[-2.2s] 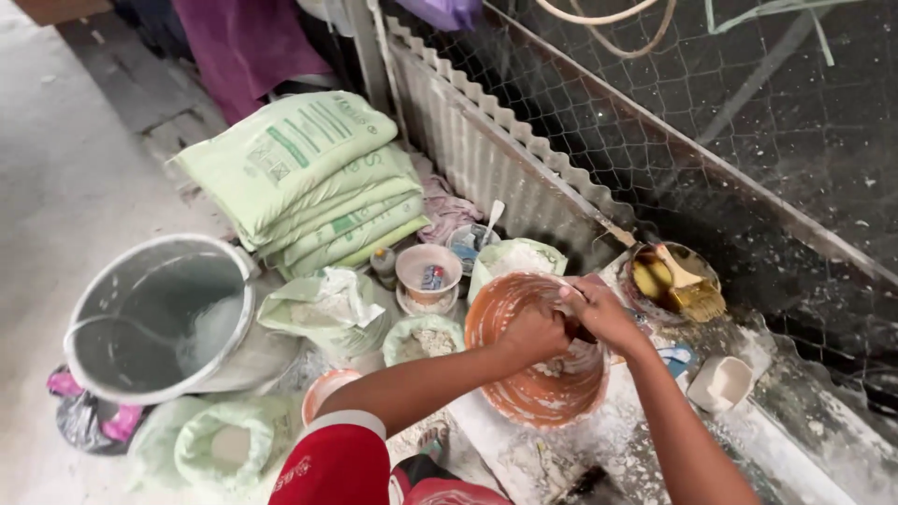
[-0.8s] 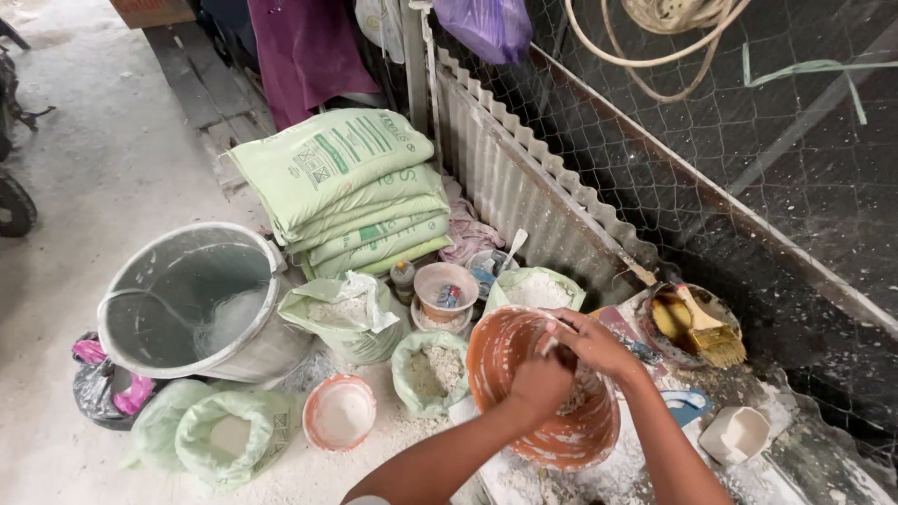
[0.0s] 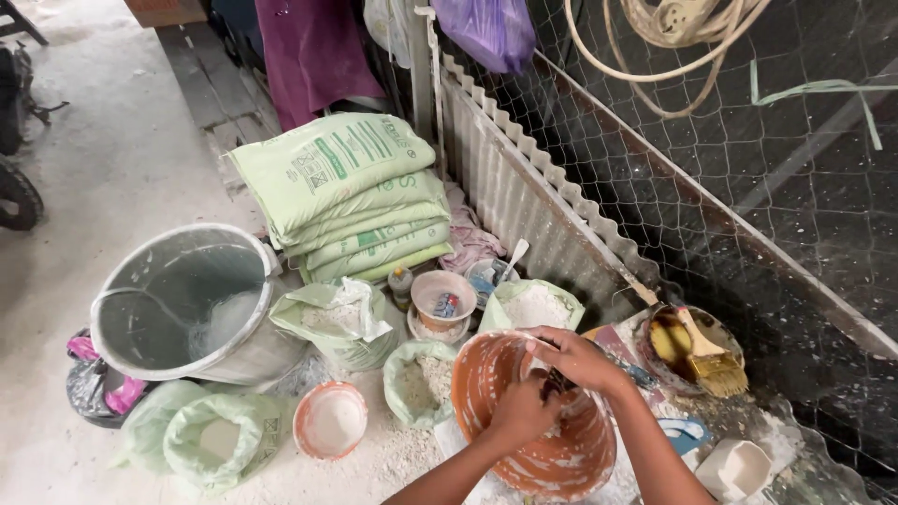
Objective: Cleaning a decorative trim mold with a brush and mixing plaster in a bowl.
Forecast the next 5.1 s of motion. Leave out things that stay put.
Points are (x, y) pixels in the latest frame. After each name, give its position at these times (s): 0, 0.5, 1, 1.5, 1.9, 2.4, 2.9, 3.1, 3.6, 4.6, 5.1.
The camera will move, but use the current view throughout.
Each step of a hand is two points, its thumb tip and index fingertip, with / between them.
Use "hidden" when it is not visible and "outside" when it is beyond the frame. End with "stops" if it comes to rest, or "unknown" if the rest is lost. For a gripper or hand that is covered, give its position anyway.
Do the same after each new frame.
orange plastic mixing bowl: (535, 415) (539, 415) (528, 397) (524, 393) (522, 383) (520, 383) (521, 393) (525, 386) (525, 382) (515, 380) (508, 387)
small metal scraper with patterned handle: (553, 382) (544, 422) (539, 407) (534, 393) hidden hidden hidden hidden hidden (515, 328) (518, 351)
left hand: (551, 397)/(546, 386) (530, 422)/(532, 411) (530, 406)/(532, 401) (527, 397)/(520, 393) (532, 399)/(534, 384) (526, 396)/(523, 398) (527, 387)/(523, 388) (538, 392)/(538, 390) (510, 381)/(506, 383) (492, 346)/(492, 334) (490, 356)/(492, 343)
right hand: (528, 343)/(518, 341) (524, 346)/(514, 339) (523, 330)/(516, 326) (522, 328)/(514, 323) (528, 323)/(526, 314) (519, 320)/(517, 314) (517, 325)/(513, 320) (520, 322)/(519, 315) (524, 320)/(519, 316) (522, 314)/(518, 311) (507, 318)/(502, 314)

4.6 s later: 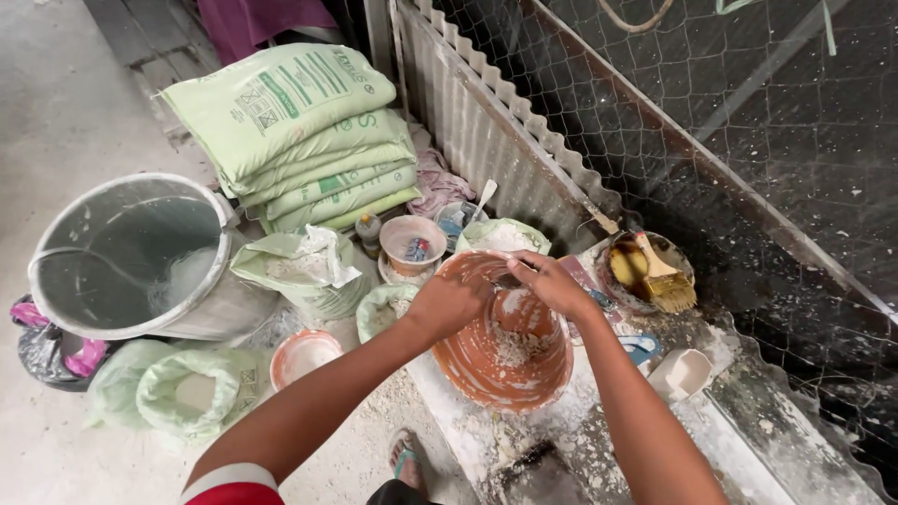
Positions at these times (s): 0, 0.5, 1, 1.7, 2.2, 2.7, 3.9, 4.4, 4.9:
orange plastic mixing bowl: (501, 332) (495, 339) (493, 338) (479, 340) (493, 343) (523, 334) (495, 359) (504, 351) (496, 346)
small metal scraper with patterned handle: (502, 281) (505, 303) hidden hidden (485, 352) (529, 358) (539, 379) (533, 363) (534, 377)
left hand: (478, 299)/(478, 287) (476, 309)/(478, 296) (462, 303)/(466, 301) (465, 313)/(469, 302) (463, 346)/(472, 332) (524, 380)/(514, 352) (537, 367)/(538, 364) (536, 377)/(534, 377) (536, 373)/(531, 383)
right hand: (510, 266)/(506, 263) (494, 270)/(489, 266) (477, 270)/(473, 269) (466, 272)/(462, 275) (491, 272)/(485, 268) (573, 326)/(603, 280) (519, 309)/(503, 296) (522, 296)/(505, 283) (525, 290)/(515, 280)

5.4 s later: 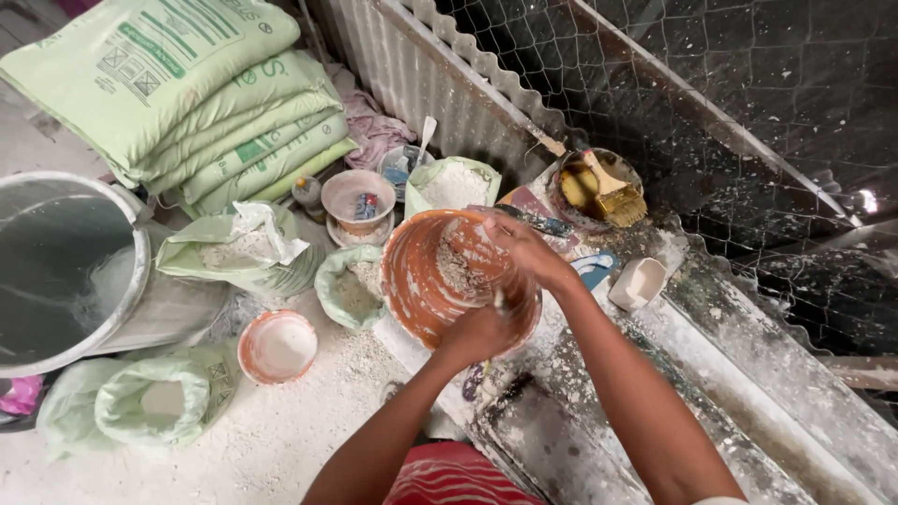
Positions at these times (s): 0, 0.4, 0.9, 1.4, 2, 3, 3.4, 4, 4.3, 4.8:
orange plastic mixing bowl: (460, 285) (456, 282) (461, 281) (454, 268) (483, 274) (576, 276) (569, 268) (571, 263) (565, 275) (564, 285)
small metal scraper with patterned handle: (494, 320) (508, 303) (474, 307) (500, 309) (458, 278) (459, 256) (465, 248) (447, 206) (449, 273) (359, 287)
left hand: (513, 327)/(501, 337) (502, 330)/(492, 330) (483, 328)/(475, 329) (492, 330)/(486, 333) (456, 295)/(455, 294) (463, 254)/(458, 239) (468, 251)/(477, 251) (447, 241)/(444, 217) (448, 312)/(442, 280) (345, 312)/(348, 294)
right hand: (488, 224)/(477, 211) (474, 218)/(463, 211) (470, 213)/(462, 204) (475, 204)/(471, 198) (493, 206)/(482, 205) (629, 302)/(624, 276) (650, 282)/(629, 261) (645, 269)/(628, 256) (639, 275)/(623, 266) (642, 293)/(628, 281)

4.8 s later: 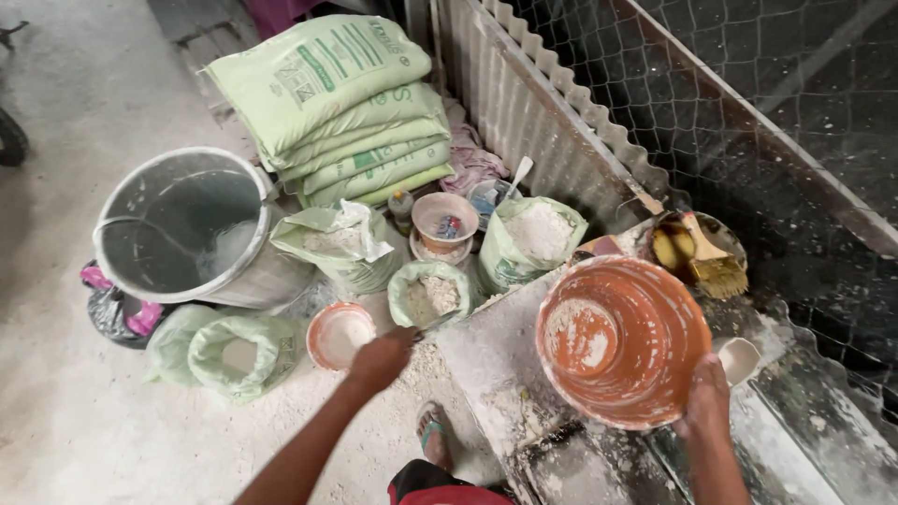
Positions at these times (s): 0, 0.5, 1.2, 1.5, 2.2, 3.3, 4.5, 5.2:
orange plastic mixing bowl: (623, 341) (600, 363) (534, 364) (528, 356) (523, 360) (504, 353) (505, 341) (496, 355)
small metal scraper with patterned handle: (424, 330) (513, 301) (535, 329) (531, 330) (520, 352) (526, 386) (452, 376) hidden
left hand: (410, 352)/(414, 335) (496, 312)/(496, 306) (524, 347)/(527, 337) (514, 353)/(511, 353) (502, 357)/(492, 356) (501, 394)/(494, 386) (446, 387)/(448, 379) (448, 395)/(456, 391)
right hand: (708, 354)/(692, 341) (685, 364)/(676, 345) (551, 297)/(544, 288) (544, 295)/(540, 286) (534, 297)/(527, 283) (510, 291)/(510, 279) (522, 283)/(517, 272) (459, 318)/(460, 302)

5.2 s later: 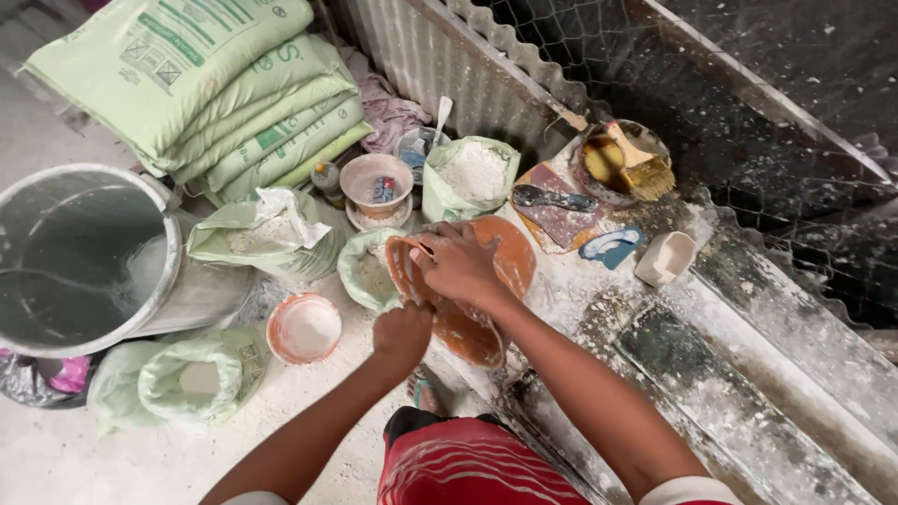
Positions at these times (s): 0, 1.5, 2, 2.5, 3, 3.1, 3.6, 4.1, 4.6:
orange plastic mixing bowl: (462, 289) (476, 302) (508, 291) (506, 299) (532, 295) (538, 292) (530, 300) stops
small metal scraper with patterned handle: hidden (442, 316) (455, 298) hidden hidden hidden (529, 296) hidden hidden
left hand: (421, 335)/(429, 329) (415, 323)/(413, 314) (435, 308)/(431, 300) (521, 285)/(516, 277) (541, 295)/(542, 297) (542, 313)/(542, 311) (532, 320)/(528, 313) (538, 292)/(537, 294) (513, 289)/(508, 296)
right hand: (418, 257)/(417, 239) (418, 249)/(418, 245) (477, 226)/(469, 225) (479, 231)/(474, 229) (505, 230)/(492, 227) (507, 233)/(494, 227) (509, 240)/(493, 233) (515, 234)/(500, 230) (512, 239)/(500, 232)

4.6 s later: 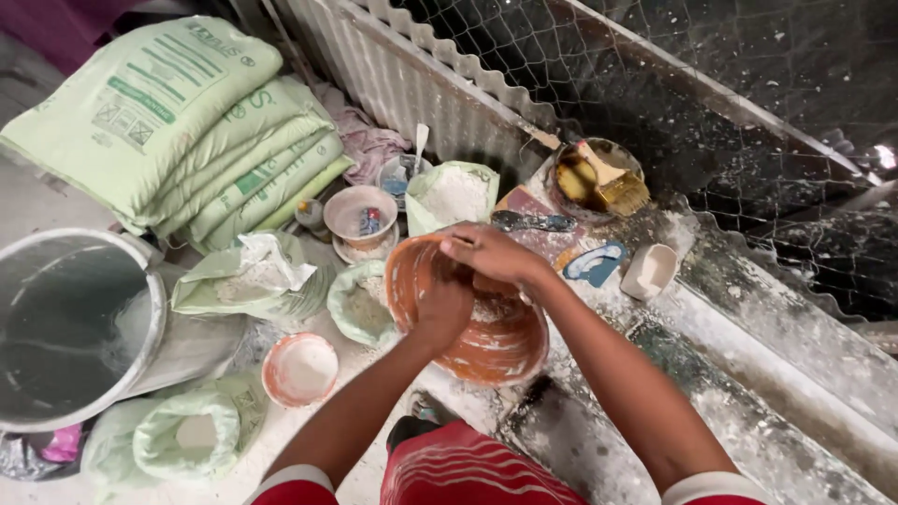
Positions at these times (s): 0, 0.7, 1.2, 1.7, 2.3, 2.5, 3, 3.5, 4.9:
orange plastic mixing bowl: (467, 309) (479, 311) (464, 304) (458, 301) (460, 302) (460, 295) (476, 308) (497, 308) (513, 288)
small metal scraper with patterned handle: hidden hidden (496, 308) (464, 305) (423, 301) (488, 354) (426, 249) (459, 339) (391, 298)
left hand: (464, 301)/(461, 307) (493, 314)/(491, 315) (478, 326)/(478, 324) (464, 336)/(462, 335) (412, 327)/(413, 322) (464, 362)/(462, 362) (406, 262)/(406, 261) (427, 369)/(439, 342) (398, 318)/(411, 323)
right hand: (443, 255)/(436, 247) (453, 246)/(448, 242) (432, 239)/(434, 234) (433, 235)/(436, 226) (448, 230)/(446, 227) (454, 217)/(456, 210) (470, 219)/(467, 221) (517, 258)/(524, 236) (544, 332)/(529, 329)

